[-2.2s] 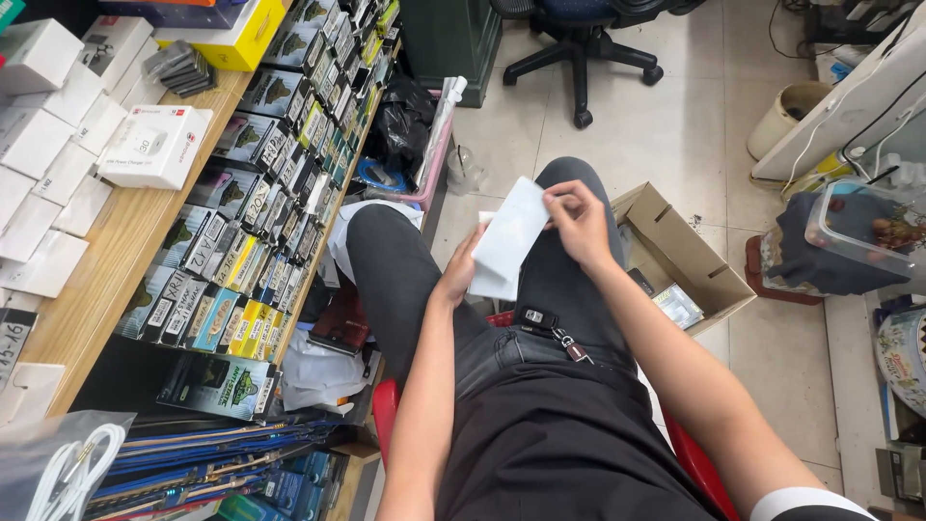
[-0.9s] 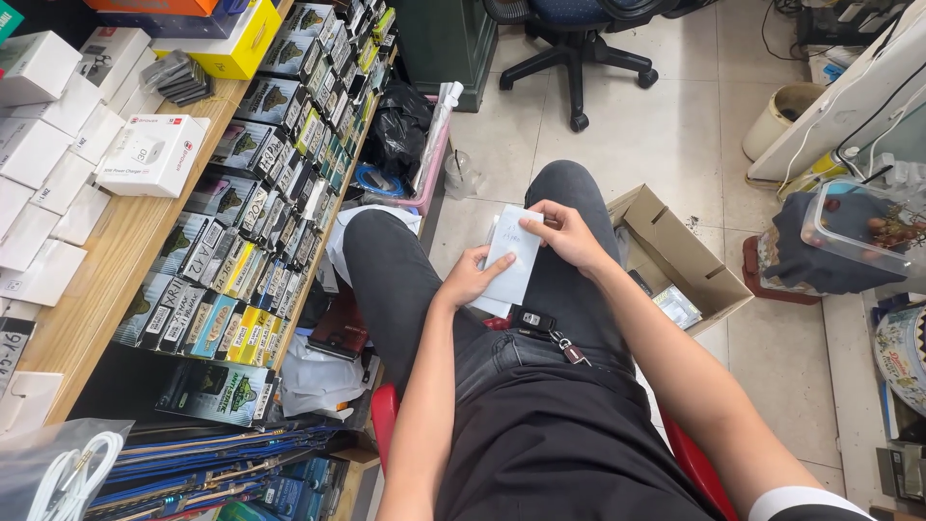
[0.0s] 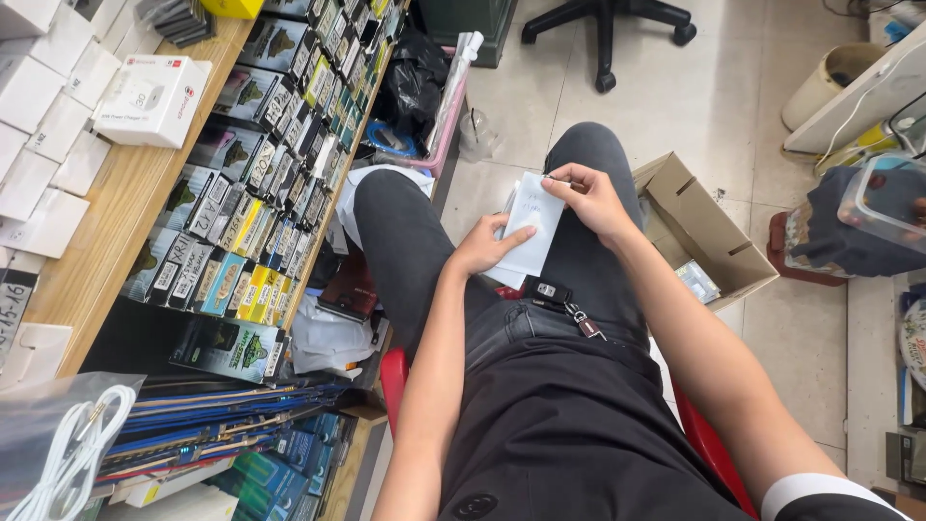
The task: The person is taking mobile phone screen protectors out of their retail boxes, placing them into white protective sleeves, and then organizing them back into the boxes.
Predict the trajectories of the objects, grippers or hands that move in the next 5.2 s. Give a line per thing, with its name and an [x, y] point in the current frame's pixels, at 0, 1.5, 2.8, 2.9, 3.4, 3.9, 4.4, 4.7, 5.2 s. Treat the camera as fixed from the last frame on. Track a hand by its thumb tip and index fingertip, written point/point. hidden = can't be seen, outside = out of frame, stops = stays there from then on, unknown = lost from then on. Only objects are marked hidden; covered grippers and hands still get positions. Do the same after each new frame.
white protective sleeve: [530, 224] [517, 218] [515, 222] [516, 221] [510, 221] [508, 216] [505, 216] [516, 223] [513, 222]
black screen protector with gold logo: hidden [544, 175] [544, 176] [545, 175] [534, 166] [524, 163] [519, 159] [544, 175] [539, 172]
stack of white sleeves: [503, 269] [505, 259] [505, 258] [506, 257] [504, 255] [502, 251] [500, 250] [506, 259] [504, 257]
left hand: [539, 230]/[537, 231] [523, 200]/[524, 223] [521, 201]/[523, 223] [523, 201]/[524, 225] [507, 196]/[515, 215] [505, 190]/[515, 212] [498, 191]/[507, 209] [523, 200]/[526, 221] [514, 200]/[520, 218]
right hand: [544, 183]/[544, 181] [566, 161]/[574, 120] [535, 186]/[525, 158] [559, 164]/[564, 128] [526, 209]/[506, 192] [535, 188]/[528, 150] [526, 211]/[509, 200] [566, 165]/[572, 128] [522, 212]/[501, 192]

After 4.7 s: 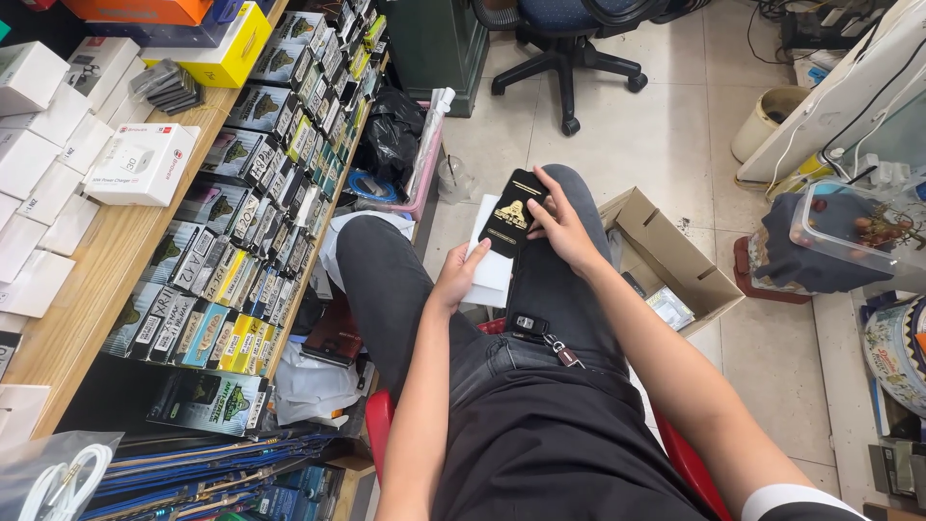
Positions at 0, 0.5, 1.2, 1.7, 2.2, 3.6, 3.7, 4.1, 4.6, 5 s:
black screen protector with gold logo: [514, 213] [509, 210] [510, 213] [510, 211] [492, 202] [505, 207] [513, 214] [512, 212] [519, 220] [513, 213]
left hand: [495, 236]/[500, 255] [487, 236]/[495, 253] [488, 237]/[495, 254] [489, 235]/[495, 254] [472, 230]/[482, 245] [485, 234]/[493, 252] [493, 237]/[500, 255] [489, 238]/[494, 256] [500, 241]/[507, 258] [490, 238]/[495, 255]
right hand: [533, 202]/[536, 169] [495, 247]/[475, 229] [492, 252]/[474, 230] [511, 219]/[502, 188] [501, 257]/[480, 247] [514, 222]/[506, 187] [524, 210]/[526, 171] [497, 260]/[479, 232] [527, 211]/[535, 169] [498, 261]/[479, 235]

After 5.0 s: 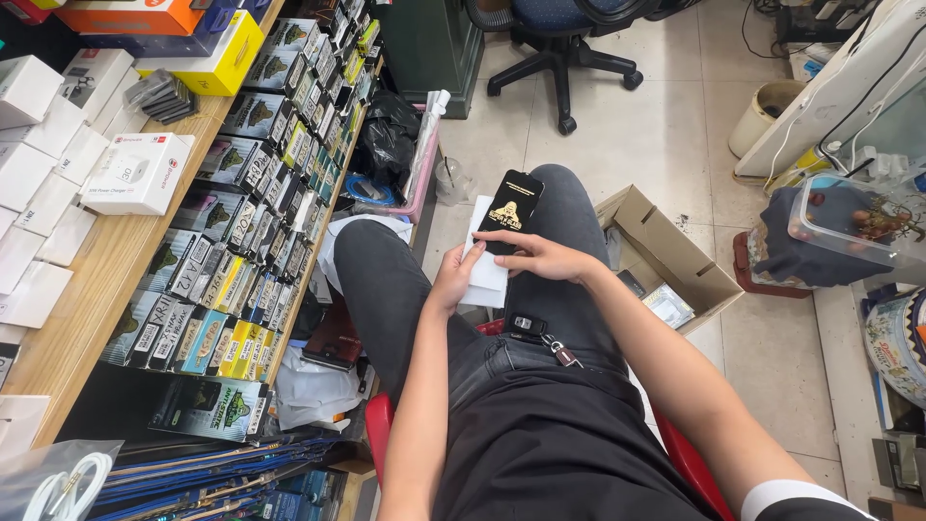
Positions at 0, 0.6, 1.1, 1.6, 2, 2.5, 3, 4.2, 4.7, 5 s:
black screen protector with gold logo: [508, 213] [509, 213] [511, 218] [495, 208] [500, 209] [495, 208] [508, 213] [538, 181] [527, 191] [525, 190]
stack of white sleeves: [480, 294] [480, 293] [481, 296] [478, 289] [480, 293] [479, 291] [483, 295] [479, 232] stops
right hand: [494, 261]/[474, 236] [502, 235]/[493, 196] [520, 210]/[514, 178] [494, 262]/[473, 232] [510, 220]/[502, 185] [494, 254]/[474, 224] [526, 206]/[529, 171] [549, 184]/[548, 175] [539, 194]/[537, 185] [535, 195]/[536, 186]

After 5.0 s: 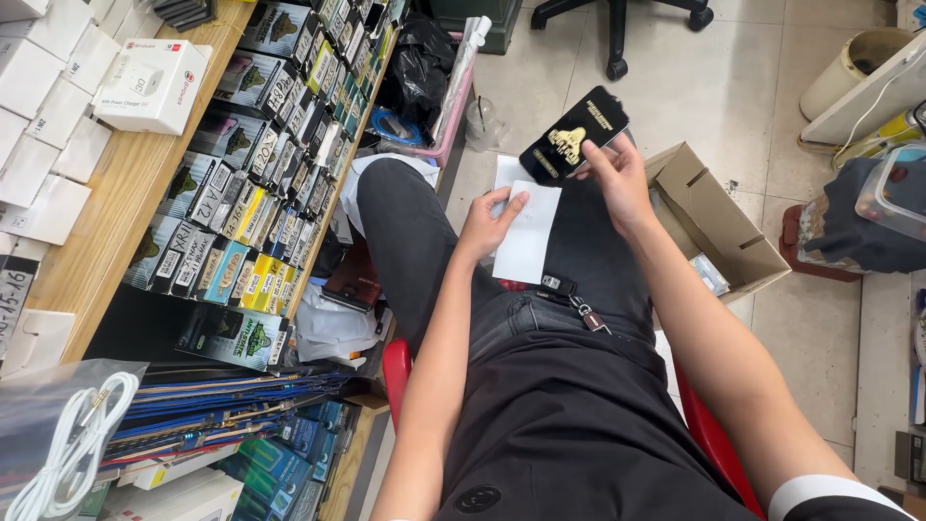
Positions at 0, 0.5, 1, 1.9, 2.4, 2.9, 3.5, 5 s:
white protective sleeve: [525, 232] [525, 236] [525, 237] [714, 245] [687, 284] [695, 284] [712, 286] [712, 286]
black screen protector with gold logo: [573, 137] [551, 169] [535, 181] hidden hidden hidden hidden hidden
stack of white sleeves: [511, 178] [509, 185] [503, 189] [506, 205] [506, 207] [500, 209] [492, 207] [502, 239]
left hand: [529, 194]/[532, 196] [534, 193]/[538, 197] [528, 194]/[532, 200] [498, 179]/[522, 187] [504, 198]/[525, 188] [501, 201]/[513, 182] [514, 206]/[506, 170] [530, 209]/[529, 212]
right hand: [585, 144]/[587, 134] [558, 168]/[558, 151] [552, 182]/[549, 165] [760, 230]/[767, 227] [719, 286]/[725, 274] [610, 125]/[607, 121] [550, 176]/[553, 165] [558, 159]/[562, 163]

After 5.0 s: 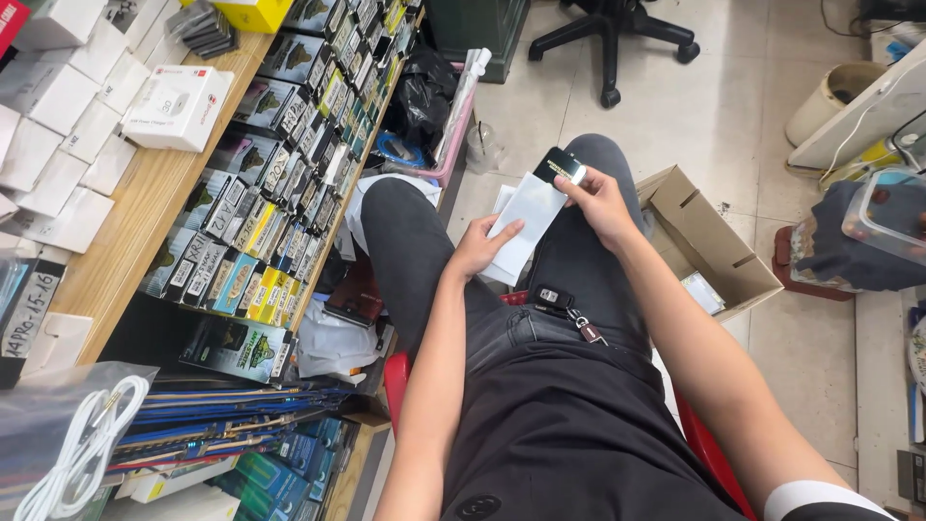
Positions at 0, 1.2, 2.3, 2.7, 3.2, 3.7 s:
white protective sleeve: [524, 224] [511, 239] [505, 234] [506, 235] [500, 228] [500, 228]
black screen protector with gold logo: [554, 174] [544, 190] [532, 177] [534, 180] [523, 172] [522, 170]
left hand: [528, 224]/[527, 228] [519, 214]/[521, 226] [506, 208]/[509, 222] [514, 207]/[517, 224] [499, 205]/[503, 218] [496, 207]/[505, 210]
right hand: [554, 177]/[557, 181] [562, 177]/[574, 137] [516, 213]/[501, 183] [542, 188]/[539, 150] [520, 224]/[504, 195] [529, 215]/[509, 204]

